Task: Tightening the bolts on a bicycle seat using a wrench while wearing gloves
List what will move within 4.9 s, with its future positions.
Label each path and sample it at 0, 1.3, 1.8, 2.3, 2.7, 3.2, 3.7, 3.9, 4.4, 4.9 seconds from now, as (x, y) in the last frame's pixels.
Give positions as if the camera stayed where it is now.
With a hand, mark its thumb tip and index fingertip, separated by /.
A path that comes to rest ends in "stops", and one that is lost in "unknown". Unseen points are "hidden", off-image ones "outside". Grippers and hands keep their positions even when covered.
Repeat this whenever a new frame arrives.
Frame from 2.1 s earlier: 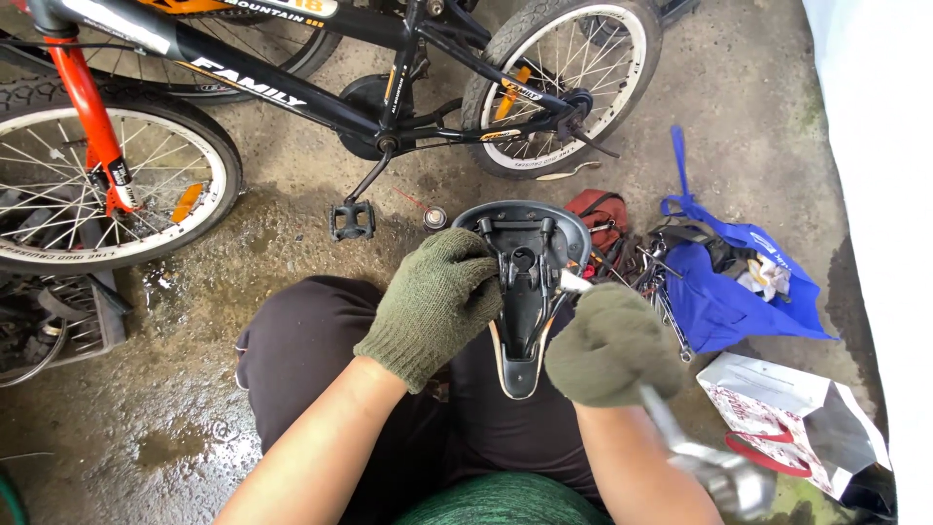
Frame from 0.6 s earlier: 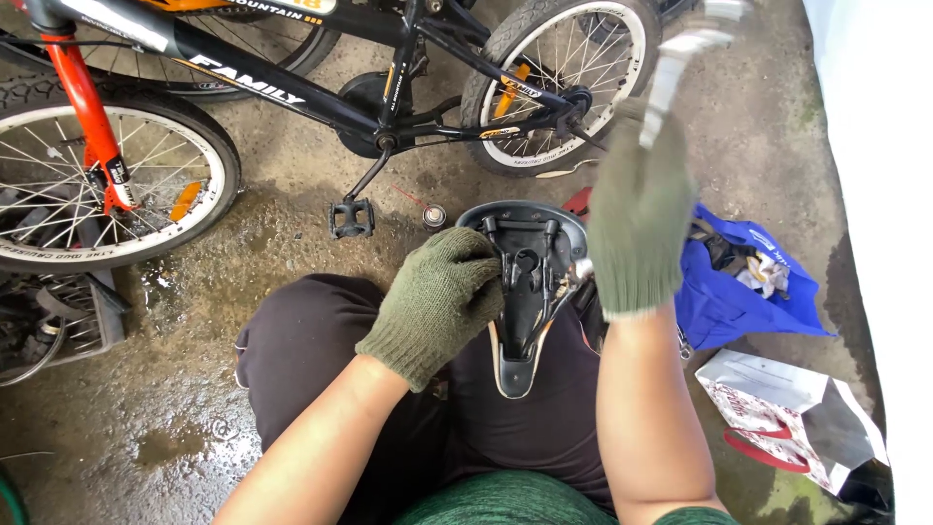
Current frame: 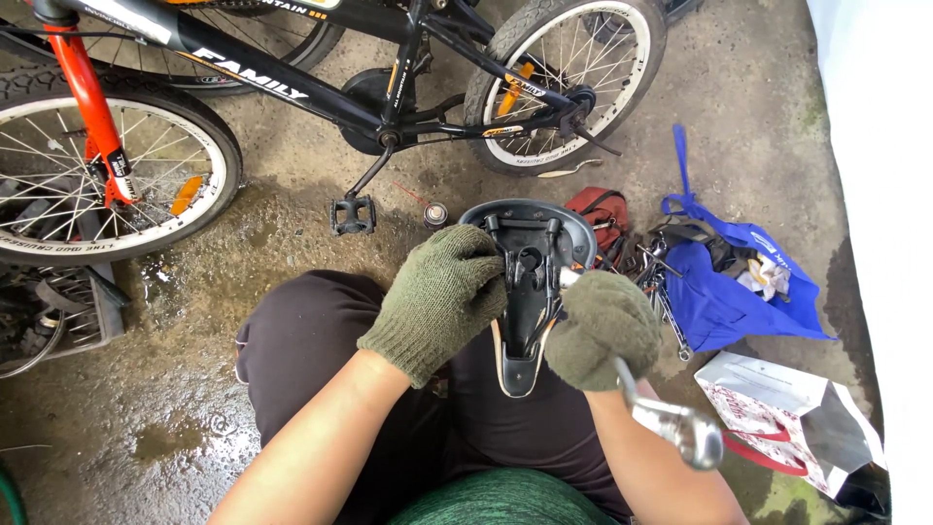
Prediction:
silver offset ring wrench: (627, 379) (639, 133) (600, 280) (588, 278) (588, 280) (597, 276) (603, 273) (599, 278) (584, 270) (597, 273)
left hand: (505, 285)/(498, 278) (510, 284)/(499, 288) (510, 280)/(506, 280) (514, 283)/(504, 283) (515, 282)/(509, 276) (504, 285)/(509, 274) (512, 292)/(520, 266) (512, 288)/(517, 265) (516, 273)/(519, 272) (516, 275)/(515, 273)
right hand: (639, 240)/(626, 224) (610, 125)/(617, 134) (562, 309)/(583, 270) (567, 293)/(571, 278) (563, 303)/(574, 275) (562, 301)/(571, 274) (577, 293)/(575, 284) (575, 295)/(581, 276) stops

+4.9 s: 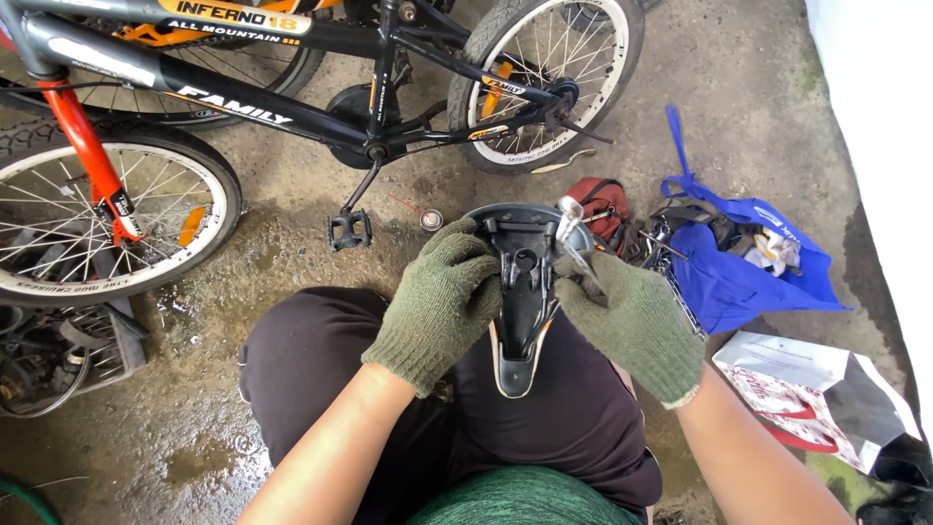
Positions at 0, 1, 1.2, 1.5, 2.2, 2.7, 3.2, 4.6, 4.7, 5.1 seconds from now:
silver offset ring wrench: (586, 270) (567, 267) (582, 271) (573, 275) (569, 273) (571, 265) (564, 259) (567, 266) stops
right hand: (564, 289)/(575, 268) (562, 280)/(566, 282) (555, 295)/(566, 268) (547, 290)/(560, 267) (543, 289)/(560, 261) (539, 290)/(563, 268) (553, 284)/(559, 283) (541, 284)/(554, 265) (542, 283)/(552, 267) (543, 283)/(556, 260)

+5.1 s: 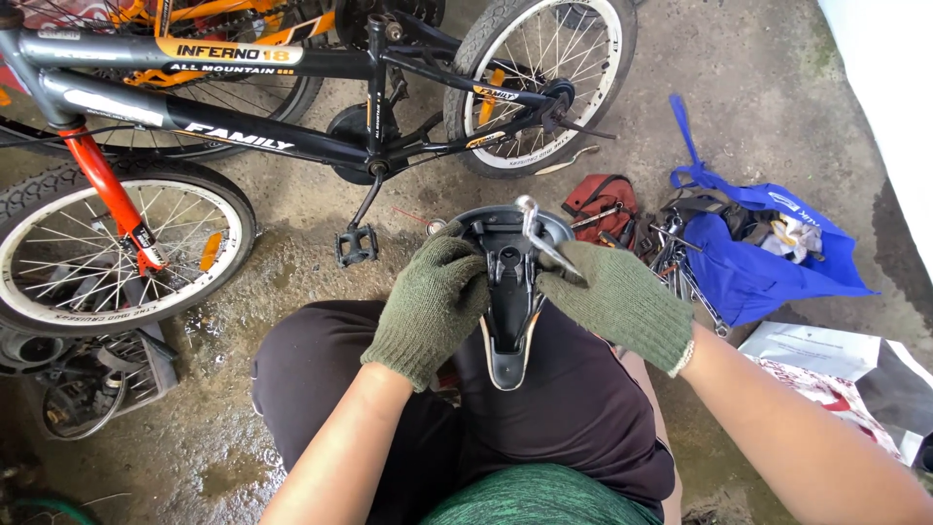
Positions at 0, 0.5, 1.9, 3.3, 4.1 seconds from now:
black bicycle seat: (509, 284) (511, 281) (511, 284) (538, 288) (556, 276)
silver offset ring wrench: (563, 264) (572, 260) (571, 257) (595, 269) (711, 242)
left hand: (484, 285)/(487, 271) (478, 289)/(482, 252) (484, 281)/(487, 266) (510, 286)/(515, 270) (522, 276)/(530, 262)
right hand: (535, 285)/(549, 260) (547, 286)/(556, 270) (541, 280)/(556, 265) (574, 298)/(583, 283) (678, 235)/(667, 253)

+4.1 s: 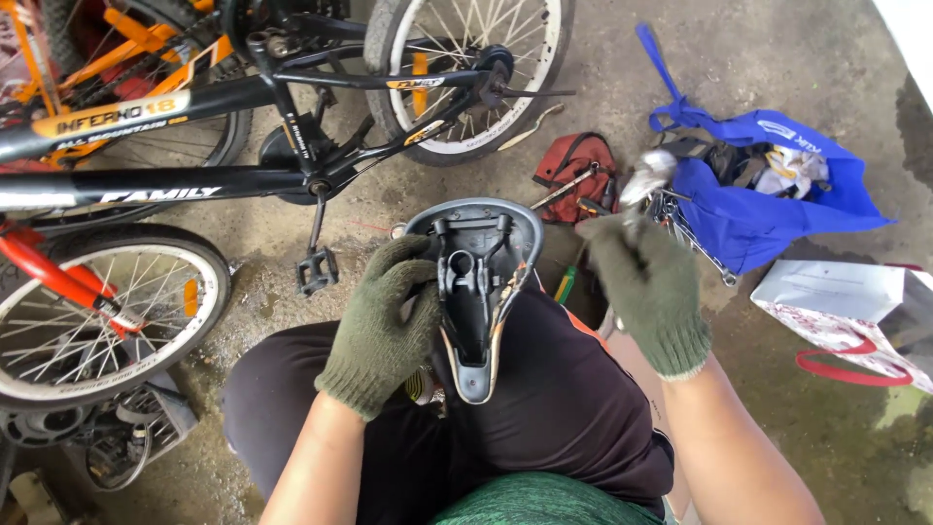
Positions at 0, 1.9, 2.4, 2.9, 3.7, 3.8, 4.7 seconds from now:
black bicycle seat: (472, 284) hidden hidden (441, 296) (430, 316) (415, 321) (428, 312)
silver offset ring wrench: (636, 216) (507, 226) (510, 214) (532, 156) (566, 230) (558, 228) (533, 321)
right hand: (599, 214)/(592, 235) (503, 231)/(514, 236) (507, 219)/(514, 222) (519, 191)/(519, 156) (541, 276)/(543, 245) (538, 281)/(540, 253) (514, 351)/(494, 323)

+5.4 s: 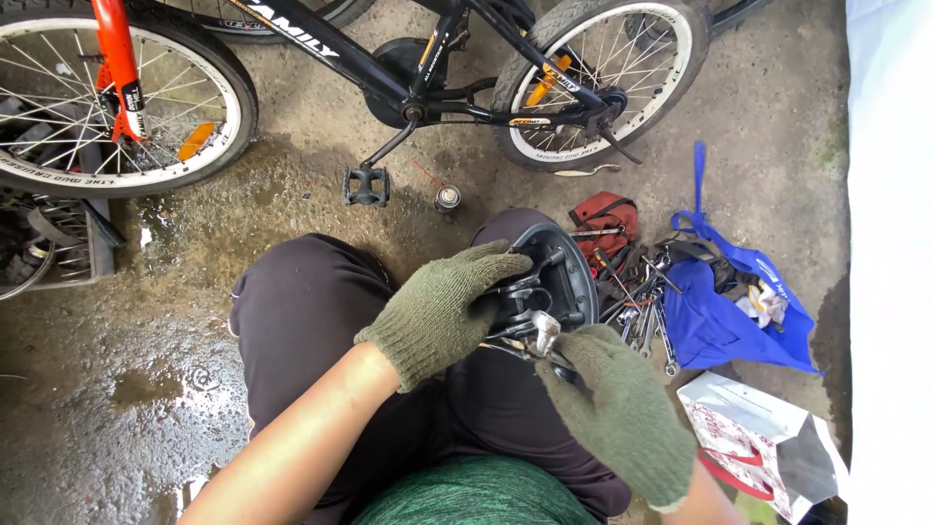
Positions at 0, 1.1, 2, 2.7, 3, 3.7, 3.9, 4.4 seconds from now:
black bicycle seat: (536, 289) (517, 297) (528, 309) (536, 316) (530, 314) (524, 309) stops
silver offset ring wrench: (558, 360) (551, 340) (621, 303) (640, 273) (637, 292) (603, 330) (619, 329) (591, 348)
left hand: (484, 311)/(522, 261) (507, 353)/(481, 316) (511, 351)/(493, 325) (508, 357)/(498, 324) (509, 357)/(497, 325) (517, 361)/(502, 332) (516, 362)/(499, 342) (516, 363)/(504, 343)
right hand: (544, 376)/(544, 349) (534, 354)/(547, 342) (577, 334)/(585, 317) (591, 288)/(588, 255) (579, 302)/(583, 275) (570, 336)/(560, 300) (571, 327)/(565, 297) (560, 318)/(561, 290)

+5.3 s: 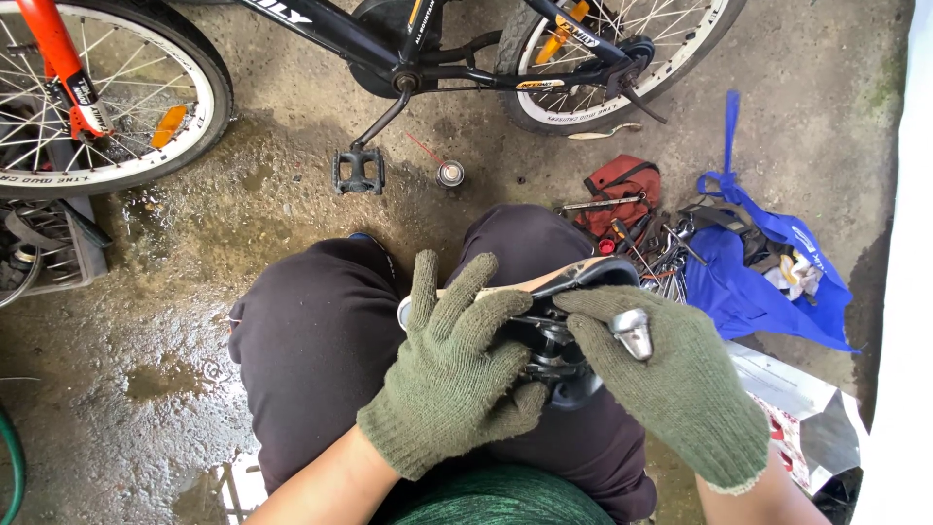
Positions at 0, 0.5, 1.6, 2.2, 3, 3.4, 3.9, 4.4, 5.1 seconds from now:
black bicycle seat: (542, 324) (543, 326) (561, 329) (560, 330) (560, 322) (568, 318) stops
silver offset ring wrench: (633, 335) (632, 345) (658, 364) (640, 355) (608, 372) (612, 377) (621, 385) (624, 386) (629, 388)
left hand: (536, 383)/(516, 359) (539, 388)/(518, 362) (545, 396)/(533, 372) (550, 382)/(532, 356) (541, 374)/(534, 341) (546, 372)/(558, 292) (550, 363)/(546, 334) (544, 362)/(538, 342) (559, 369)/(527, 347)
right hand: (582, 337)/(567, 312) (588, 345)/(566, 312) (599, 369)/(586, 338) (593, 352)/(582, 316) (569, 387)/(576, 297) (570, 376)/(586, 310) (575, 364)/(584, 323) (574, 369)/(589, 325) (575, 371)/(592, 328)

